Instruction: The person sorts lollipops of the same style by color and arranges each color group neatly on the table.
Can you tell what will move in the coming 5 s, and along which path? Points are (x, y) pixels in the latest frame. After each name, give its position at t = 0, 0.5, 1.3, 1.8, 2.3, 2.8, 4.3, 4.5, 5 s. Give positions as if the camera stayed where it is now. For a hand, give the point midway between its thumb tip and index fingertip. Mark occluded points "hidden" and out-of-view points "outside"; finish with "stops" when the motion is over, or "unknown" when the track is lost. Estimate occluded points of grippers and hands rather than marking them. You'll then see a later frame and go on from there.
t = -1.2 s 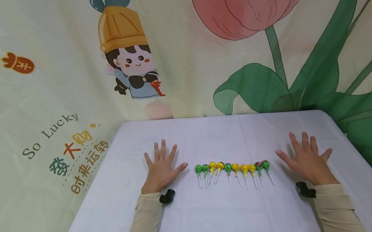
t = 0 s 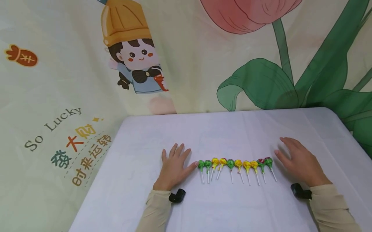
green lollipop: (269, 164) (269, 164) (269, 164) (269, 164) (270, 164) (270, 164) (273, 157) (271, 156) (270, 153)
left hand: (185, 155) (189, 157) (193, 159) (191, 161) stops
right hand: (266, 146) (260, 150) (255, 157) (255, 159) (255, 160) (256, 160) (260, 150) (258, 149) (258, 146)

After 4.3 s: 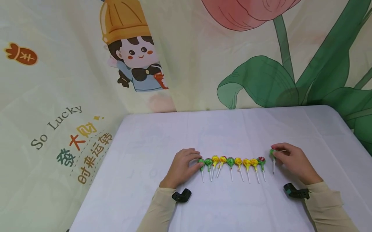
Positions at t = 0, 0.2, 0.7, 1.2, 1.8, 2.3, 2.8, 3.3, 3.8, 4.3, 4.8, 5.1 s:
green lollipop: (273, 155) (272, 154) (270, 151) (261, 143) (252, 140) (246, 134) (237, 132) (233, 131) stops
right hand: (260, 148) (258, 147) (258, 144) (248, 138) (240, 135) (235, 130) (226, 128) (222, 128) stops

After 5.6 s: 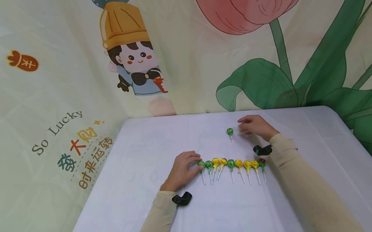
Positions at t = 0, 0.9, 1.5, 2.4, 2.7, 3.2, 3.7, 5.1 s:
green lollipop: (202, 166) (202, 166) (202, 166) (201, 166) (200, 166) (198, 164) (198, 160) (207, 146)
left hand: (193, 162) (193, 163) (193, 163) (193, 163) (192, 163) (189, 160) (189, 155) (198, 143)
right hand: (228, 124) (243, 137) (251, 148) (251, 160) stops

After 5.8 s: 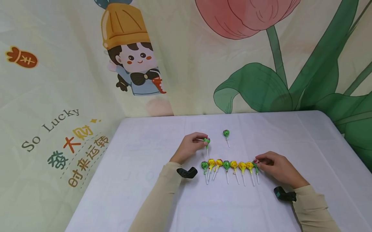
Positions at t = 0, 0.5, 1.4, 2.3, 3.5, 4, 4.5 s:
green lollipop: (207, 142) (209, 140) (216, 136) (218, 135) (220, 135) stops
left hand: (198, 139) (199, 136) (206, 132) (208, 131) (210, 131) stops

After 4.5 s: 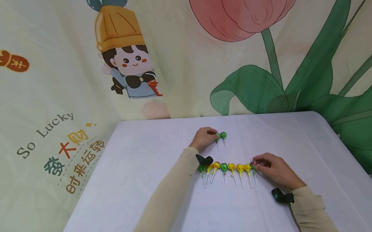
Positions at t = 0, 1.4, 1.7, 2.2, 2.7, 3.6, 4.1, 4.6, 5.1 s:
left hand: (208, 134) (203, 137) (201, 140) (196, 146) (194, 153) (192, 161) (192, 163) stops

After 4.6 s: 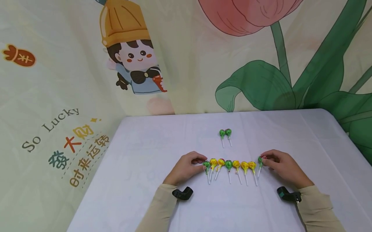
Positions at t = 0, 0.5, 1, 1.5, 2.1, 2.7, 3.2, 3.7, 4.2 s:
green lollipop with pink top: (260, 162) (261, 161) (261, 161) (262, 160) (262, 159) (258, 154) (253, 149) (252, 143) (249, 140)
right hand: (249, 157) (249, 156) (250, 156) (251, 154) (250, 154) (246, 150) (241, 143) (240, 138) (237, 135)

